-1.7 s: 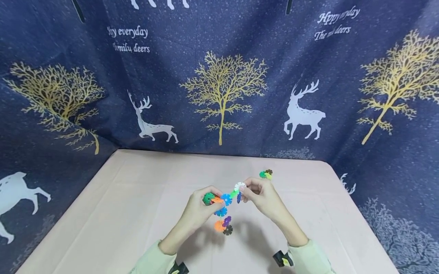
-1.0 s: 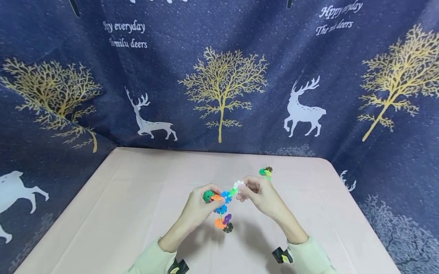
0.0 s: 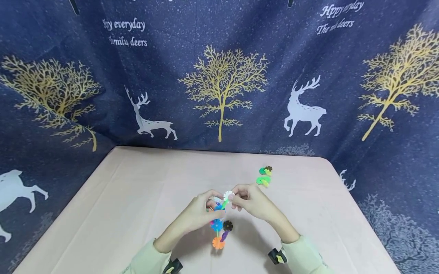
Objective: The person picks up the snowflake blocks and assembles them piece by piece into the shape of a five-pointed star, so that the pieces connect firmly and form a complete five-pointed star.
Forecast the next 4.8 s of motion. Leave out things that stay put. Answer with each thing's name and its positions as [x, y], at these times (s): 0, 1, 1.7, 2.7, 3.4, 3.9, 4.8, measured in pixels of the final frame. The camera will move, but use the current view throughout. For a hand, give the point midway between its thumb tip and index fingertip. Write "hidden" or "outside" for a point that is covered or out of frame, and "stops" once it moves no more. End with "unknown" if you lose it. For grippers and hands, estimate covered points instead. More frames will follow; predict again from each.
brown snowflake block: [228, 225] [230, 226] [229, 225] [229, 209] [226, 199] stops
left hand: [224, 207] [219, 207] [220, 199] [214, 192] [216, 192] [218, 194] [218, 196]
right hand: [229, 201] [225, 230] [227, 232] [230, 212] [225, 206] [225, 203] [225, 201]

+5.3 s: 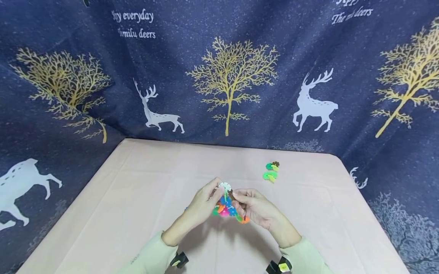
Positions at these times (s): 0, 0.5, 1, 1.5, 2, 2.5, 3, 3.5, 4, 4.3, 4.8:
multicolored snowflake block assembly: [226, 205] [225, 205] [213, 212] [210, 213] [210, 216] [212, 214] [216, 212] [217, 210] [223, 208] stops
brown snowflake block: [231, 195] [229, 193] [216, 197] [214, 198] [214, 201] [216, 200] [219, 197] [219, 194] stops
purple snowflake block: [224, 200] [224, 200] [224, 200] [222, 201] [230, 209] [231, 201] [230, 203] [228, 199] [230, 195] [230, 193] [227, 194]
left hand: [223, 191] [221, 189] [208, 192] [206, 193] [207, 195] [209, 193] [212, 190] [212, 187] [220, 191] stops
right hand: [231, 198] [228, 197] [226, 197] [220, 205] [227, 207] [234, 203] [231, 206] [229, 203] [230, 199] [229, 197] [240, 187]

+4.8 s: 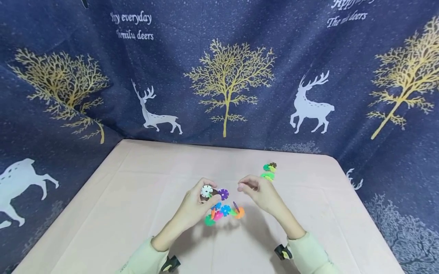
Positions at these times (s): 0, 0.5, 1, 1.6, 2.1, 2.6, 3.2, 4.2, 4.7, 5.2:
multicolored snowflake block assembly: [219, 208] [215, 208] [213, 209] [214, 209] [215, 210] [216, 211] [216, 211] [221, 210] [222, 211] [220, 220]
brown snowflake block: [215, 193] [212, 193] [211, 194] [212, 194] [213, 196] [214, 197] [215, 196] [215, 196] [217, 198] [211, 210]
purple snowflake block: [224, 194] [219, 195] [218, 196] [219, 196] [221, 197] [221, 198] [222, 199] [223, 196] [225, 198] [219, 209]
light green and yellow block cluster: [268, 176] [266, 177] [264, 179] [266, 186] [261, 189] [244, 192] [235, 196] [234, 194] [236, 193] [230, 200]
left hand: [217, 193] [214, 193] [211, 195] [212, 194] [214, 197] [214, 198] [214, 199] [216, 198] [220, 201] [220, 210]
right hand: [237, 187] [261, 173] [263, 176] [264, 188] [259, 188] [245, 192] [237, 196] [238, 193] [238, 193] [229, 200]

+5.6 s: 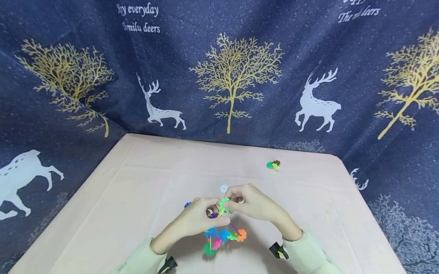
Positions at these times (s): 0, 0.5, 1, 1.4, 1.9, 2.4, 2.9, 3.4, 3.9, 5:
multicolored snowflake block assembly: [220, 228] [217, 229] [216, 222] [216, 218] [219, 215] [219, 214] [222, 214] [223, 211] stops
purple snowflake block: [213, 215] [210, 215] [207, 208] [207, 206] [207, 203] [208, 202] [212, 202] [219, 207] [222, 205] [223, 204]
light green and yellow block cluster: [224, 205] [222, 205] [218, 198] [217, 197] [216, 193] [216, 192] [219, 191] [219, 191] [218, 189] [220, 187]
white snowflake block: [224, 189] [224, 189] [223, 188] [229, 193] [230, 196] [231, 202] [234, 202] [233, 203] [233, 199] [234, 198]
left hand: [227, 217] [222, 217] [219, 208] [219, 205] [219, 202] [220, 202] [224, 201] [227, 196] [227, 193] [227, 186]
right hand: [223, 207] [221, 182] [223, 191] [228, 196] [230, 199] [232, 205] [234, 207] [232, 207] [232, 202] [232, 202]

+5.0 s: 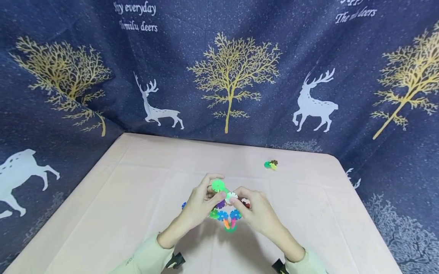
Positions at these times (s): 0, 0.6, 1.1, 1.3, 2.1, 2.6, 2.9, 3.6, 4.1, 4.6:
purple snowflake block: [220, 204] [217, 203] [213, 202] [211, 203] hidden hidden hidden hidden hidden hidden
white snowflake block: [232, 198] [228, 198] [224, 197] stops
green, yellow and brown block cluster: [271, 164] [271, 164] [269, 164] [269, 164] [269, 168] [272, 177] [268, 184] [244, 193] [236, 198] [236, 197]
left hand: [225, 186] [224, 187] [220, 186] [219, 187] [217, 191] stops
right hand: [230, 202] [227, 208] [258, 165] [266, 161] [270, 170] [272, 180] [265, 181] [246, 190] [238, 194] [236, 194]

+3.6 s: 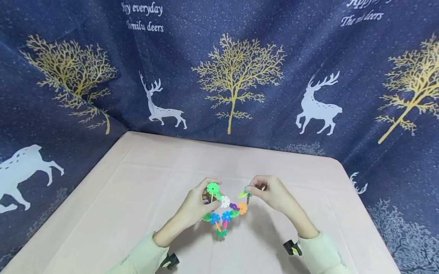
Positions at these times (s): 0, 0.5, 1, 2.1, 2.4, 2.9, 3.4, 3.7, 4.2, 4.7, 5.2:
multicolored snowflake block assembly: [222, 212] [221, 209] [222, 211] [225, 209] [226, 206] [226, 201] [218, 204] [208, 206] [197, 209] [197, 208] [202, 209]
purple snowflake block: hidden hidden hidden [216, 206] hidden hidden hidden hidden [186, 210] [186, 209] [191, 210]
light green and yellow block cluster: [213, 190] [213, 189] [213, 191] [211, 189] [210, 186] [212, 182] [202, 187] [192, 190] [179, 191] [179, 191] [185, 191]
white snowflake block: [225, 202] [225, 199] [225, 200] [226, 197] [226, 193] [227, 188] [217, 193] [206, 195] [195, 196] [195, 195] [200, 195]
green, yellow and brown block cluster: [246, 194] [238, 198] [237, 197] [238, 195] [239, 192] [239, 190] [230, 192] [219, 193] [206, 194] [206, 194] [212, 195]
left hand: [220, 195] [220, 193] [220, 195] [221, 194] [220, 193] [222, 189] [212, 191] [201, 195] [190, 197] [190, 197] [195, 197]
right hand: [247, 191] [240, 195] [238, 195] [240, 192] [241, 189] [243, 188] [241, 181] [224, 182] unknown

